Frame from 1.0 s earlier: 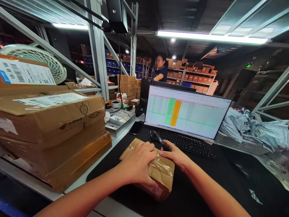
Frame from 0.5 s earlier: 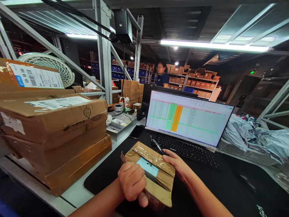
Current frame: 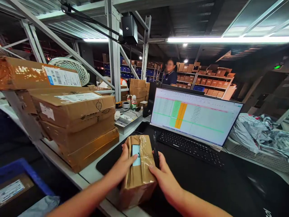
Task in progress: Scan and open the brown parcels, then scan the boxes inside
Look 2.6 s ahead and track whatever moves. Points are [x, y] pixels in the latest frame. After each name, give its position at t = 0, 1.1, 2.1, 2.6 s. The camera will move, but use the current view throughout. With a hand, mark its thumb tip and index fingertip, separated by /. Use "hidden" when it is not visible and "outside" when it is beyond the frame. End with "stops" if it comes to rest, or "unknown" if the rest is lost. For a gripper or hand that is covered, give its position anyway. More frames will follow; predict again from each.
brown taped cardboard parcel: [138, 171] [134, 159] [129, 159] [122, 168]
black utility knife: [156, 151] [163, 170] [252, 181] [217, 184]
pale blue-white product box: [136, 155] [139, 151] [130, 154] [126, 157]
left hand: [134, 155]/[133, 140] [138, 156]/[135, 155] [119, 177]/[116, 167] [122, 174]/[120, 176]
right hand: [151, 162]/[153, 150] [173, 170]/[165, 164] [248, 187]/[247, 179] [136, 172]/[131, 160]

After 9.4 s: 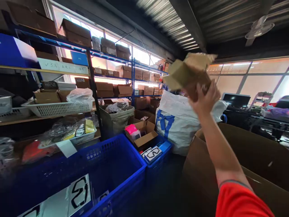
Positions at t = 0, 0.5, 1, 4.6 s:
right hand: [189, 101]/[199, 90] [152, 112]/[152, 106] unknown

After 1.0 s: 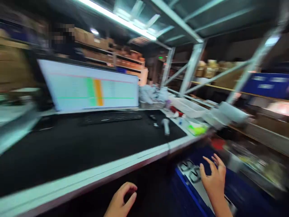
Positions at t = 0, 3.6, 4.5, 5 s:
brown parcel with leaf print: hidden [73, 145] [63, 147] [65, 137]
grey handheld barcode scanner: [166, 125] [109, 130] [147, 123] [158, 121]
left hand: [137, 191]/[138, 192] [47, 178]/[51, 176] [24, 160]/[34, 127] [69, 151]/[66, 133]
right hand: [204, 165]/[205, 159] [113, 140]/[106, 138] unknown

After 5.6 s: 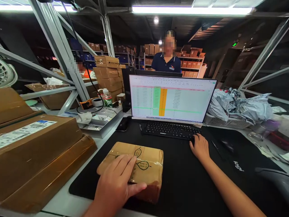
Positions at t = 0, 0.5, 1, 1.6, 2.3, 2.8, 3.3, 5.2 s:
brown parcel with leaf print: [135, 170] [134, 169] [132, 172] [130, 173] [129, 175] [131, 172] [134, 165] [132, 177]
black utility knife: [217, 149] [216, 147] [215, 146] [148, 145] [138, 159] [196, 166] [174, 177] [156, 143]
left hand: [146, 185]/[135, 159] [141, 192]/[136, 158] [140, 190]/[135, 164] [132, 191]/[129, 176] [132, 190]/[127, 179] [142, 179]/[133, 174] [157, 184]/[148, 160] [157, 215]/[141, 210]
right hand: [192, 141]/[193, 136] [200, 140]/[201, 135] [218, 154]/[218, 155] [152, 152]/[151, 148] [145, 161]/[145, 167] [200, 164]/[193, 161] [185, 168]/[174, 166] [159, 162]/[152, 149]

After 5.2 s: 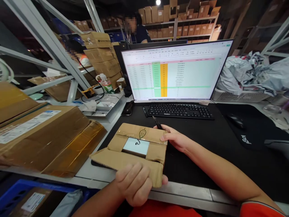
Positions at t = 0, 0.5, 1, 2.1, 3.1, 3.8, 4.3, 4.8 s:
brown parcel with leaf print: [135, 154] [127, 158] [112, 158] [119, 148] [111, 152] [117, 152] [114, 148] [113, 146]
black utility knife: [157, 123] [153, 143] [161, 129] [174, 122] [199, 133] stops
pale blue-white product box: [136, 146] [116, 151] [111, 139] [112, 139] [104, 147] [107, 144] [95, 111] [211, 156]
left hand: [160, 181]/[146, 178] [112, 149]/[107, 135] [119, 136]/[130, 131] [101, 143]/[106, 142] [87, 175]/[91, 173] [80, 142]/[81, 128] [61, 151]/[72, 141] outside/[146, 191]
right hand: [160, 140]/[154, 129] [147, 173]/[142, 155] [157, 140]/[153, 137] [172, 127]/[169, 121] [119, 141]/[122, 142] [121, 159]/[122, 137] [119, 109]/[137, 84] [220, 164]/[224, 122]

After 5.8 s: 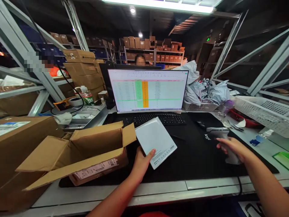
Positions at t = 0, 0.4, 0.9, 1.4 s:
grey handheld barcode scanner: [223, 137] [197, 160] [219, 139] [222, 141]
pale blue-white product box: [156, 142] [154, 140] [160, 146] [169, 157]
left hand: [154, 146]/[148, 144] [155, 147]/[146, 143] [159, 157]/[149, 146] [163, 181]/[153, 153]
right hand: [212, 138]/[214, 145] [194, 174]/[197, 178] [212, 141]/[217, 143] [206, 155]/[203, 142]

